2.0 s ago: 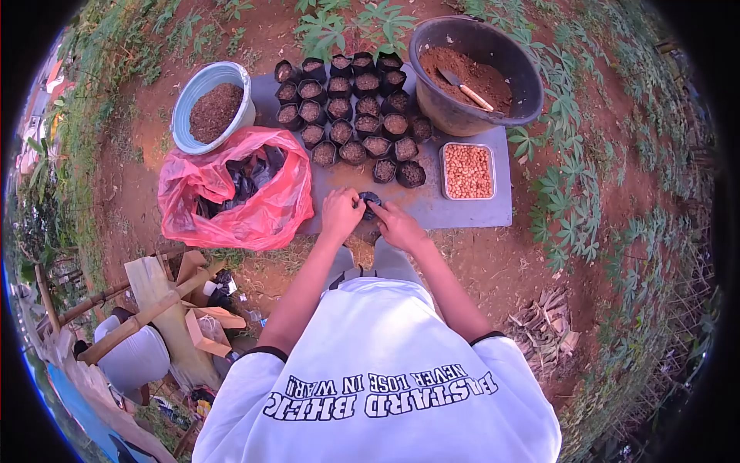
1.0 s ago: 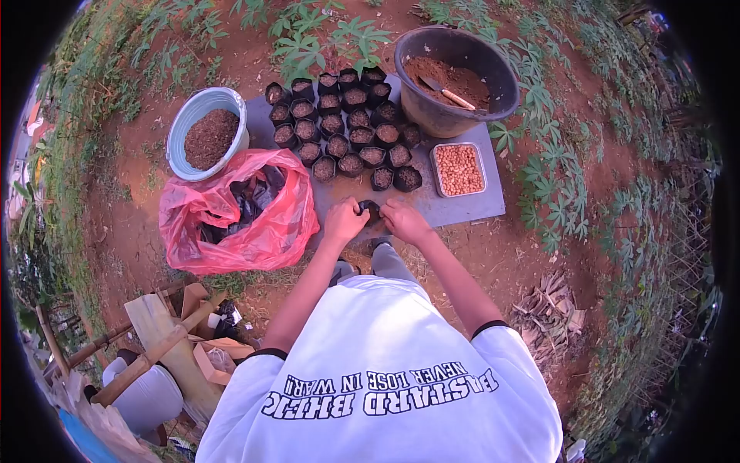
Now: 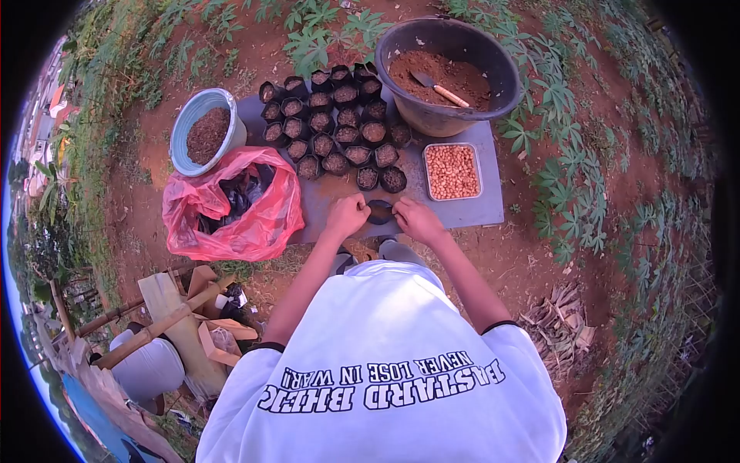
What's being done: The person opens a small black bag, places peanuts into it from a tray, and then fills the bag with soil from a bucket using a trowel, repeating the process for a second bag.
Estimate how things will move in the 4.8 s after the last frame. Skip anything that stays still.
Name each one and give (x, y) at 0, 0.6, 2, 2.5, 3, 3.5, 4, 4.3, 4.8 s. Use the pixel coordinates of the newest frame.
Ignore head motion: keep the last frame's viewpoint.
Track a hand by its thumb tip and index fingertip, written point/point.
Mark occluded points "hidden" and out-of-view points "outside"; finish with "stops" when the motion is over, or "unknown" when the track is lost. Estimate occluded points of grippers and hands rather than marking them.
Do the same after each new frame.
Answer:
small black plastic planting bag: (379, 212) (399, 209) (395, 214) (388, 211) stops
left hand: (367, 209)/(360, 209) (396, 212)/(382, 199) (388, 226)/(390, 203) (383, 221)/(381, 203) (385, 227)/(374, 198) (377, 225)/(375, 196) (380, 219)/(378, 201) (379, 217)/(374, 195) (380, 220)/(382, 203)
right hand: (399, 217)/(399, 213) (421, 217)/(419, 204) (405, 221)/(398, 202) (402, 216)/(396, 202) (400, 221)/(390, 199) (397, 218)/(390, 204) (398, 210)/(400, 204) (399, 212)/(397, 202) (396, 213)/(388, 203)

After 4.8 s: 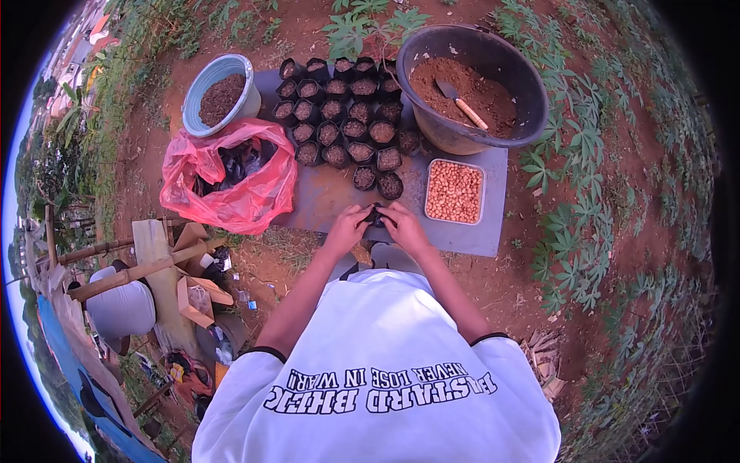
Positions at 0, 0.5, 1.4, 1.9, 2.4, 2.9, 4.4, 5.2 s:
left hand: (366, 224)/(372, 207) (372, 219)/(371, 210) (377, 221)/(378, 212) (375, 206)/(375, 200) (371, 205)/(381, 199) (367, 206)/(366, 199) (351, 184)/(342, 176) (351, 187)/(327, 178)
right hand: (384, 221)/(378, 208) (383, 219)/(381, 213) (384, 217)/(383, 211) (384, 204)/(380, 200) (378, 201)/(377, 192) (383, 218)/(384, 205) (366, 216)/(369, 211) (436, 221)/(437, 199)

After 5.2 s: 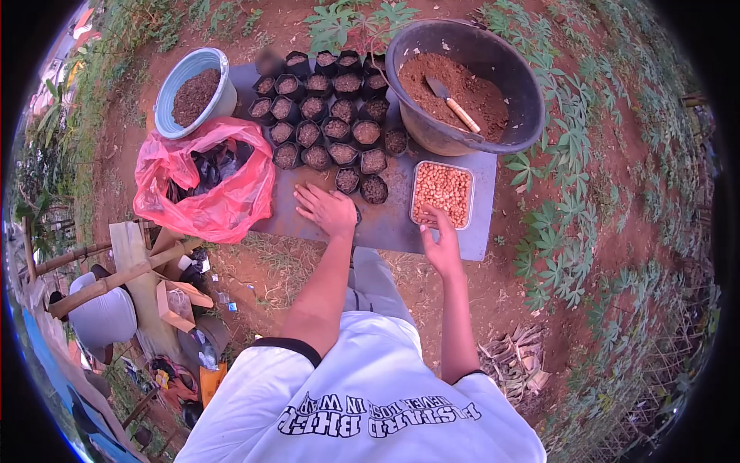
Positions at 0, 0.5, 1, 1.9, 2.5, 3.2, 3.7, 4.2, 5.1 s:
small black plastic planting bag: (356, 215) (356, 215) (356, 215) (356, 215) (356, 215) (356, 215) (356, 215) (356, 215) (342, 225)
left hand: (332, 190)/(307, 181) (327, 188)/(300, 183) (327, 190)/(299, 183) (318, 203)/(312, 192) (313, 195)/(298, 189) (328, 194)/(303, 185) (327, 195)/(301, 183) unknown
right hand: (424, 228)/(425, 205) (446, 206)/(458, 170) (437, 209)/(452, 173) (355, 244)/(363, 219) (356, 234)/(358, 210) (358, 240)/(358, 215) (447, 202)/(460, 168) (435, 212)/(442, 187) (351, 242)/(358, 216)

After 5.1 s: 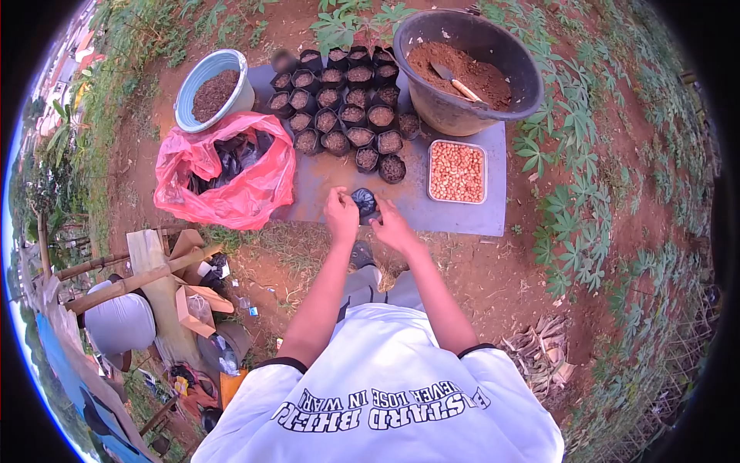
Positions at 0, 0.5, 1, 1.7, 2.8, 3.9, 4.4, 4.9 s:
small black plastic planting bag: (363, 204) (365, 200) (365, 200) (356, 200) (418, 209) (419, 209) (413, 209) (419, 211)
left hand: (344, 196)/(344, 188) (336, 173)/(322, 164) (351, 172)/(332, 161) (353, 209)/(350, 200) (414, 208)/(403, 200) (409, 209)/(389, 206) (406, 221)/(390, 218) (409, 214)/(399, 216)
right hand: (373, 221)/(378, 196) (373, 217)/(376, 193) (377, 218)/(377, 192) (363, 207)/(365, 199) (434, 208)/(434, 204) (459, 196)/(449, 185) (462, 177)/(454, 171) (459, 183)/(458, 179)

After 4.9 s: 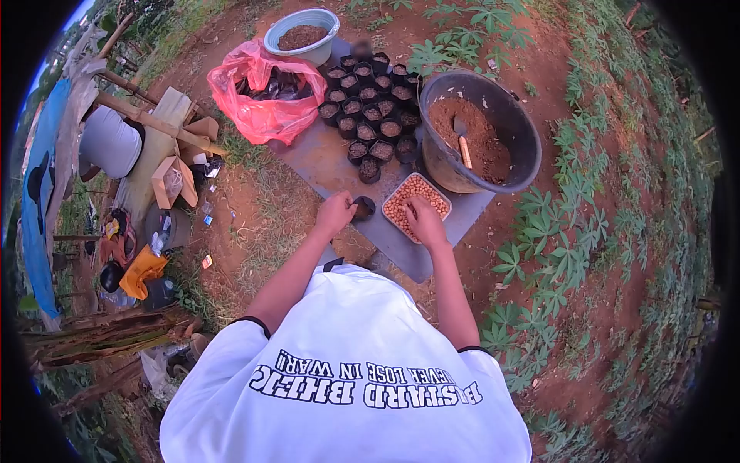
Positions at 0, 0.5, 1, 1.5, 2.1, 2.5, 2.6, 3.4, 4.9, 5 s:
right hand: (406, 209)/(409, 206) (360, 212)/(365, 205) (367, 214)/(376, 205) (420, 227)/(424, 220) (415, 224)/(424, 212) (406, 220)/(409, 211) (405, 219)/(407, 210) (397, 212)/(403, 209) (458, 159)/(463, 150) (475, 146)/(480, 138)

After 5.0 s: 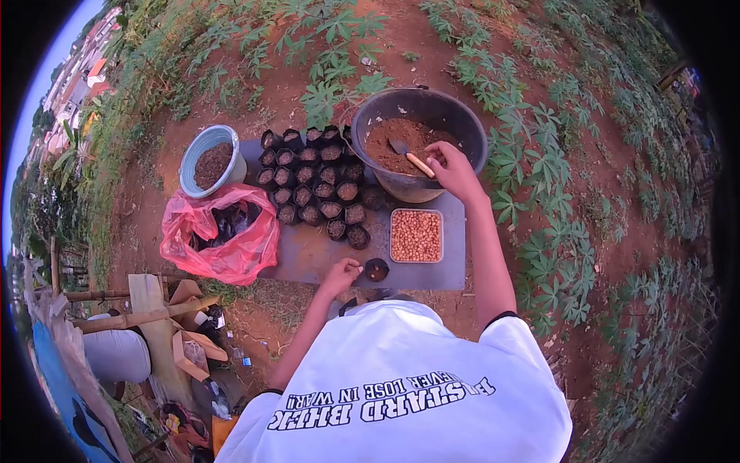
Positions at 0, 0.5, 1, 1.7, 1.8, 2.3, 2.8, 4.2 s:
small black plastic planting bag: (376, 270) (376, 271) (375, 271) (376, 270) (376, 270) (371, 271) (327, 281) (242, 262)
trowel with wooden handle: (409, 156) (409, 155) (406, 153) (449, 169) (452, 220) (374, 249) (329, 264) (240, 229)
peanut: (376, 269) (376, 269) hidden hidden hidden hidden hidden (244, 263)
peanut: (376, 273) hidden hidden hidden hidden hidden hidden (240, 268)
left hand: (362, 269)/(357, 267) (364, 275)/(357, 277) (370, 270)/(360, 269) (367, 272)/(360, 272) (367, 272)/(361, 272) (364, 275)/(358, 275) (321, 287)/(316, 288) (220, 241)/(242, 230)
right hand: (430, 161)/(429, 151) (424, 169)/(423, 157) (424, 164)/(424, 154) (459, 204)/(450, 192) (436, 249)/(433, 240) (380, 268)/(389, 259) (335, 287)/(340, 269) (236, 252)/(241, 243)

